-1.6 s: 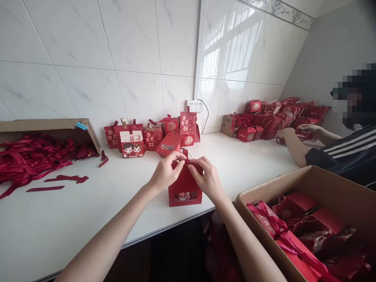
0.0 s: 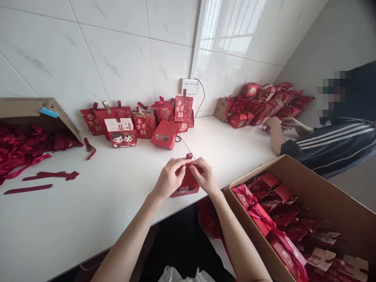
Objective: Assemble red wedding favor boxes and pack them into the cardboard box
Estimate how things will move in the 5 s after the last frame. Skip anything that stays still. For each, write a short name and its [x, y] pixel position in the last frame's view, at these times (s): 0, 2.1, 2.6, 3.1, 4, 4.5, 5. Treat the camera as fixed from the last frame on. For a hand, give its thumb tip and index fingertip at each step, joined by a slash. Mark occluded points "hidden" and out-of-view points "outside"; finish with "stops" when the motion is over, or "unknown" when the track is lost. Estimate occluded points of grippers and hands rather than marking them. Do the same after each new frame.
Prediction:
red favor box with window and loop handle: [185, 180] [350, 245] [365, 254] [308, 221] [322, 253] [339, 245] [340, 236]
left hand: [184, 166]/[192, 161] [322, 218]/[300, 198] [346, 248]/[319, 210] [314, 242]/[318, 212] [315, 226]/[302, 200] [331, 220]/[316, 200] [295, 214]/[291, 194]

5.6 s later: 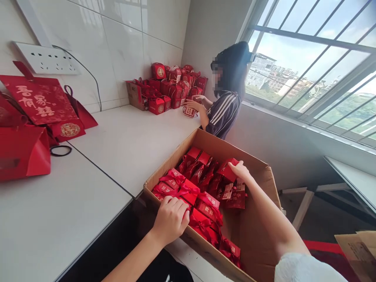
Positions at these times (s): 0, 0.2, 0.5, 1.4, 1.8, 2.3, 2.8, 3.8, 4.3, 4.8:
red favor box with window and loop handle: [229, 170] [222, 171] [220, 169] hidden hidden hidden [205, 181] stops
red favor box with window and loop handle: [22, 153] [22, 153] [22, 153] outside outside outside hidden hidden hidden hidden
left hand: [186, 210]/[188, 209] [187, 211]/[188, 211] [187, 211]/[189, 210] outside [24, 207]/[23, 207] outside/[3, 187] outside outside outside outside
right hand: [228, 163]/[235, 164] [220, 164]/[225, 164] [218, 164]/[221, 162] unknown

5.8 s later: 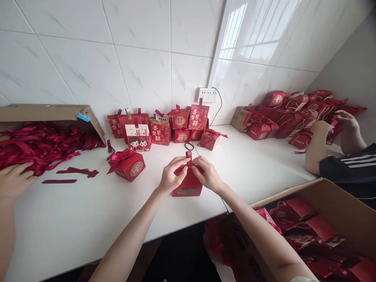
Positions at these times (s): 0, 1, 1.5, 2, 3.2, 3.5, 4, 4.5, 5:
red favor box with window and loop handle: [187, 182] [188, 182] [208, 172] [237, 199] [265, 229] [266, 230] [275, 234] [269, 230] [270, 233]
left hand: [186, 166]/[192, 160] [188, 166]/[191, 159] [194, 198]/[185, 172] [216, 185]/[212, 174] [233, 233]/[231, 221] [233, 234]/[233, 220] [239, 236]/[239, 226] [235, 235]/[234, 224] [238, 239]/[238, 224]
right hand: [194, 166]/[191, 168] [192, 167]/[192, 170] [235, 160]/[231, 160] [250, 176]/[246, 179] [322, 193]/[326, 225] [317, 193]/[310, 213] [303, 183]/[290, 191] [291, 177]/[283, 188] [288, 174]/[284, 191]

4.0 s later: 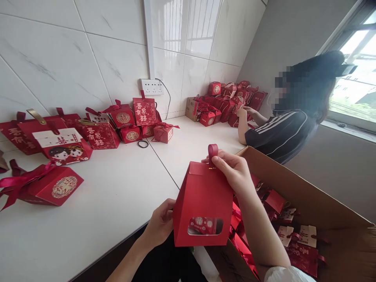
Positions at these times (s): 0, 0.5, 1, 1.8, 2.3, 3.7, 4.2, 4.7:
red favor box with window and loop handle: [204, 204] [201, 204] [199, 206] [200, 206] [202, 173] [311, 230] hidden hidden
left hand: [182, 219]/[185, 209] [182, 219]/[182, 209] [182, 222]/[183, 208] [183, 225]/[185, 211] [191, 204]/[192, 189] [224, 217]/[225, 221] unknown
right hand: [213, 157]/[209, 165] [204, 154]/[204, 165] [200, 152]/[201, 168] [199, 152]/[199, 166] [239, 186]/[226, 164] [308, 204]/[308, 202] unknown

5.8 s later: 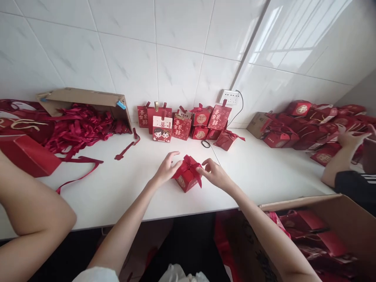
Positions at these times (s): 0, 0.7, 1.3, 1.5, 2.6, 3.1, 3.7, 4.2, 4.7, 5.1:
red hexagonal favor box with ribbon bow: [187, 174] [197, 191] stops
left hand: [181, 163]/[181, 157] [196, 185]/[197, 177] [200, 182]/[196, 185] [199, 182]/[196, 185] [196, 183]/[197, 185] [197, 183]/[195, 188] [197, 185]/[195, 189] [190, 179]/[183, 181] [185, 182]/[180, 193] [184, 184]/[180, 194]
right hand: [198, 167]/[202, 168] [210, 180]/[214, 193] [216, 190]/[218, 199] [211, 178]/[215, 185] [193, 207]/[190, 203] [188, 204]/[184, 206] [212, 192]/[221, 206] [204, 180]/[211, 188] [209, 178]/[213, 189] [212, 179]/[216, 190]

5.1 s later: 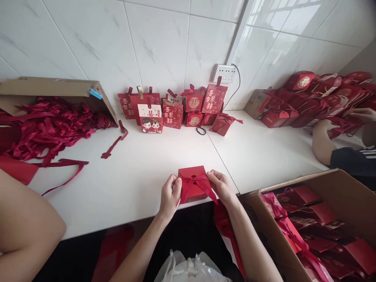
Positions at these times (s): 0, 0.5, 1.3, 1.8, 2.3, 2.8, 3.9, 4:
left hand: [179, 178]/[176, 189] [191, 174]/[192, 177] [193, 177]/[193, 181] [194, 178]/[194, 181] [194, 177]/[194, 179] [184, 174]/[180, 184] [185, 173]/[181, 182] [185, 172]/[182, 180]
right hand: [209, 171]/[213, 180] [185, 197]/[182, 196] [187, 204]/[185, 208] [210, 187]/[219, 201] [216, 178]/[221, 188] [205, 172]/[209, 182] [185, 198]/[184, 188] [185, 193]/[180, 189]

